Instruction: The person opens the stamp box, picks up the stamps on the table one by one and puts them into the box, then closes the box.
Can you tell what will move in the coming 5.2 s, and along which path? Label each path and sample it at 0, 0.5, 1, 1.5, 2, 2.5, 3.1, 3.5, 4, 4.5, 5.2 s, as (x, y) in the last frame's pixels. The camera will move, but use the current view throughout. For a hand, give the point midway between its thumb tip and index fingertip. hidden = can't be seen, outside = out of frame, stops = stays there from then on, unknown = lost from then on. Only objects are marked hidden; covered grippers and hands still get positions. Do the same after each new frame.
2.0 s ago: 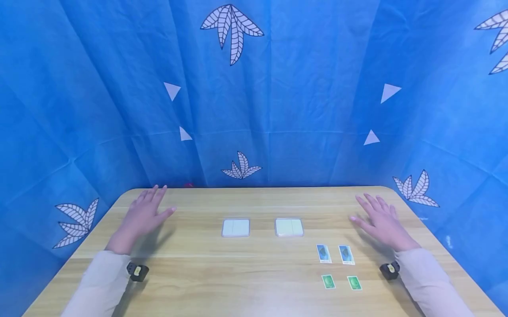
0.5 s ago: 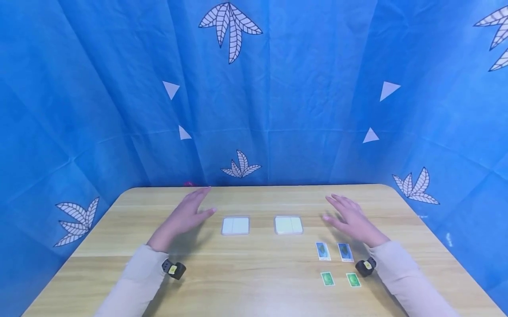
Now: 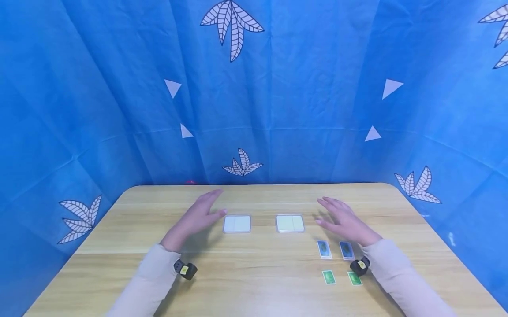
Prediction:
left hand: (221, 200) (235, 206) (245, 210) (259, 213) (268, 216) (274, 220) (276, 221) stops
right hand: (315, 211) (308, 214) (305, 213) (300, 213) unknown

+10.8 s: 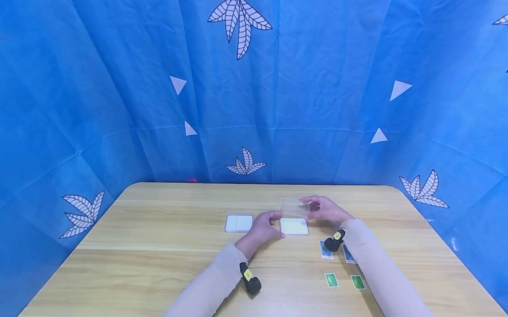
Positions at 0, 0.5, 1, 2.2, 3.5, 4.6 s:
left hand: (281, 226) (280, 226) (280, 226) (280, 226) (258, 214) (223, 215)
right hand: (299, 209) (296, 208) (295, 206) (297, 204) (283, 204) (256, 216)

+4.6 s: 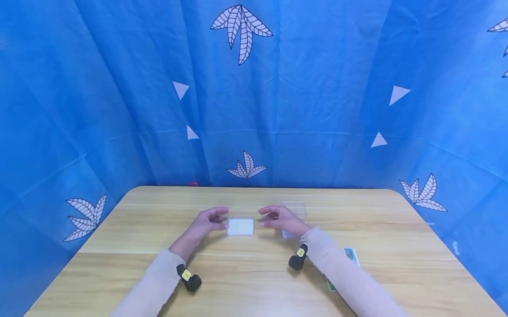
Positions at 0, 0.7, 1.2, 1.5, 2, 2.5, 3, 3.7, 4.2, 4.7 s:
left hand: (224, 218) (225, 223) (226, 224) stops
right hand: (257, 219) (246, 223) (245, 225) (244, 227) (244, 229) stops

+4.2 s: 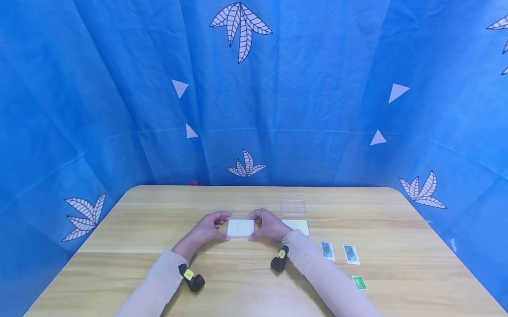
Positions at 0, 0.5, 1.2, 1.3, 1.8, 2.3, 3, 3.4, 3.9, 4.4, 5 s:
clear plastic box lid: (240, 227) (240, 226) (242, 222) (242, 221) (245, 213) (244, 207) stops
right hand: (244, 231) (244, 230) (245, 225) (245, 224) (249, 214) (249, 205) (247, 203) (248, 203) (247, 203) (248, 203) (253, 201)

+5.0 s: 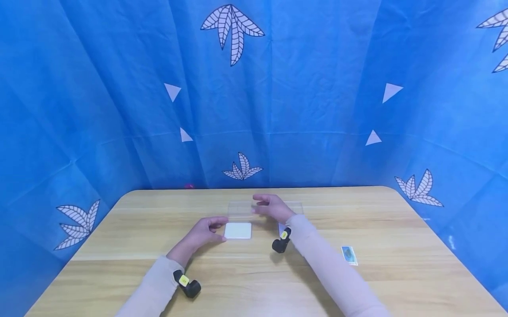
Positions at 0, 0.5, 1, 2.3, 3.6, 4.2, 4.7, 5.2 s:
right hand: (249, 204) (259, 209) (286, 217) (347, 246) (348, 248) (347, 250) stops

